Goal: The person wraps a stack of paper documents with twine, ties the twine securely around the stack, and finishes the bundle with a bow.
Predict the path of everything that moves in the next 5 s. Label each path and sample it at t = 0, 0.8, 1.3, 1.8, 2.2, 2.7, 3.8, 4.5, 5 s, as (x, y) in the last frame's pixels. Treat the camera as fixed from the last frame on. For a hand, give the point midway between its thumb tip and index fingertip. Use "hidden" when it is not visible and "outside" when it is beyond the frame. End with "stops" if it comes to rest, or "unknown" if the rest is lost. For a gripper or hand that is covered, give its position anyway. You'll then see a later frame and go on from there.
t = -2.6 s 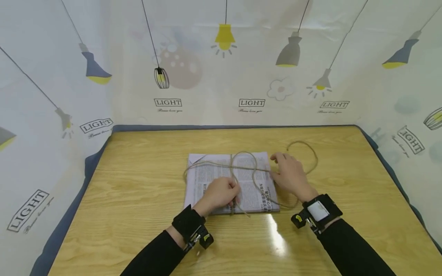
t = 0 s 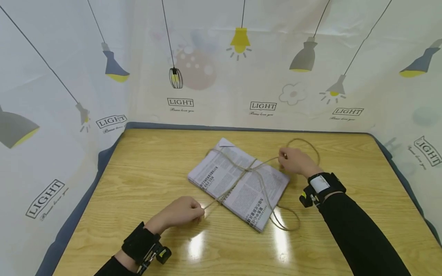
brown jute twine: (248, 169) (245, 172) (250, 166) (253, 168) (251, 175) (250, 176) (244, 179) (241, 177) (239, 179)
left hand: (201, 214) (229, 212) (217, 208) (204, 198) (207, 184) (182, 172) (160, 184) (211, 178) (206, 175)
right hand: (278, 159) (262, 168) (270, 161) (272, 170) (268, 182) (268, 177) (264, 183) (245, 177) (249, 178)

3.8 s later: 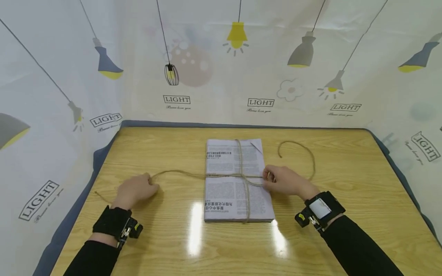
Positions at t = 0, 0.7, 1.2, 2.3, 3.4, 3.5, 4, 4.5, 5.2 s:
stack of folded newspapers: (237, 179) (237, 179) (237, 179) (232, 184) (226, 188) (226, 188) (232, 185) stops
brown jute twine: (242, 176) (239, 175) (237, 177) (235, 181) (231, 185) (231, 186) (236, 183) stops
left hand: (158, 183) (209, 176) (204, 174) (197, 178) (196, 175) (196, 175) (201, 175) (195, 180) (190, 176)
right hand: (262, 180) (243, 175) (247, 175) (253, 180) (254, 187) (254, 187) (259, 183) stops

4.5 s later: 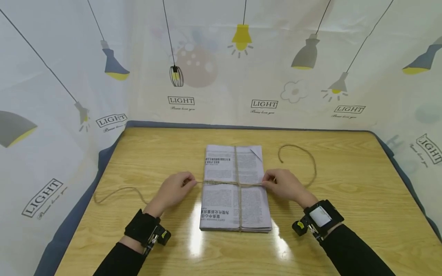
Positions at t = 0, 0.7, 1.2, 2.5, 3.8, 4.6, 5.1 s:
left hand: (199, 180) (194, 177) (192, 165) (200, 153) (191, 168) (197, 167) (197, 170)
right hand: (262, 182) (262, 185) (262, 186) (261, 173) (267, 163) (251, 144) (228, 156)

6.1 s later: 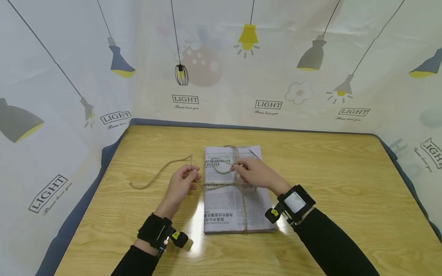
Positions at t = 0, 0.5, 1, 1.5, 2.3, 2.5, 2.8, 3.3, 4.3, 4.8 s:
brown jute twine: (231, 181) (227, 183) (228, 183) (232, 182) (232, 182) (232, 182) (233, 182) (235, 179) (240, 175) (241, 176)
left hand: (200, 168) (203, 168) (201, 161) (221, 163) (198, 165) (200, 166) (200, 160) (236, 155) (250, 176) (249, 175)
right hand: (232, 169) (229, 180) (232, 179) (237, 175) (245, 172) (247, 170) (250, 170) (249, 174) (250, 173) (257, 164)

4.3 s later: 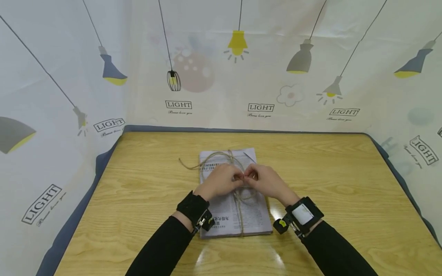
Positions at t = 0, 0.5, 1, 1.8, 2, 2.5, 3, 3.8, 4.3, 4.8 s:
left hand: (244, 179) (243, 178) (242, 177) (238, 179) (244, 181) (248, 185) (244, 185) (238, 187) (233, 184) (240, 185)
right hand: (244, 175) (251, 166) (240, 162) (251, 173) (251, 174) (250, 175) (244, 176) (243, 177) (240, 177) (240, 170)

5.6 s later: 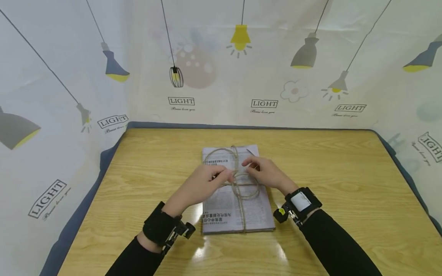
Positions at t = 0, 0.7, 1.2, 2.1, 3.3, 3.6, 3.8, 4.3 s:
right hand: (245, 166) (238, 175) (244, 180) (271, 194) (261, 185) (247, 189) (246, 187) (246, 182)

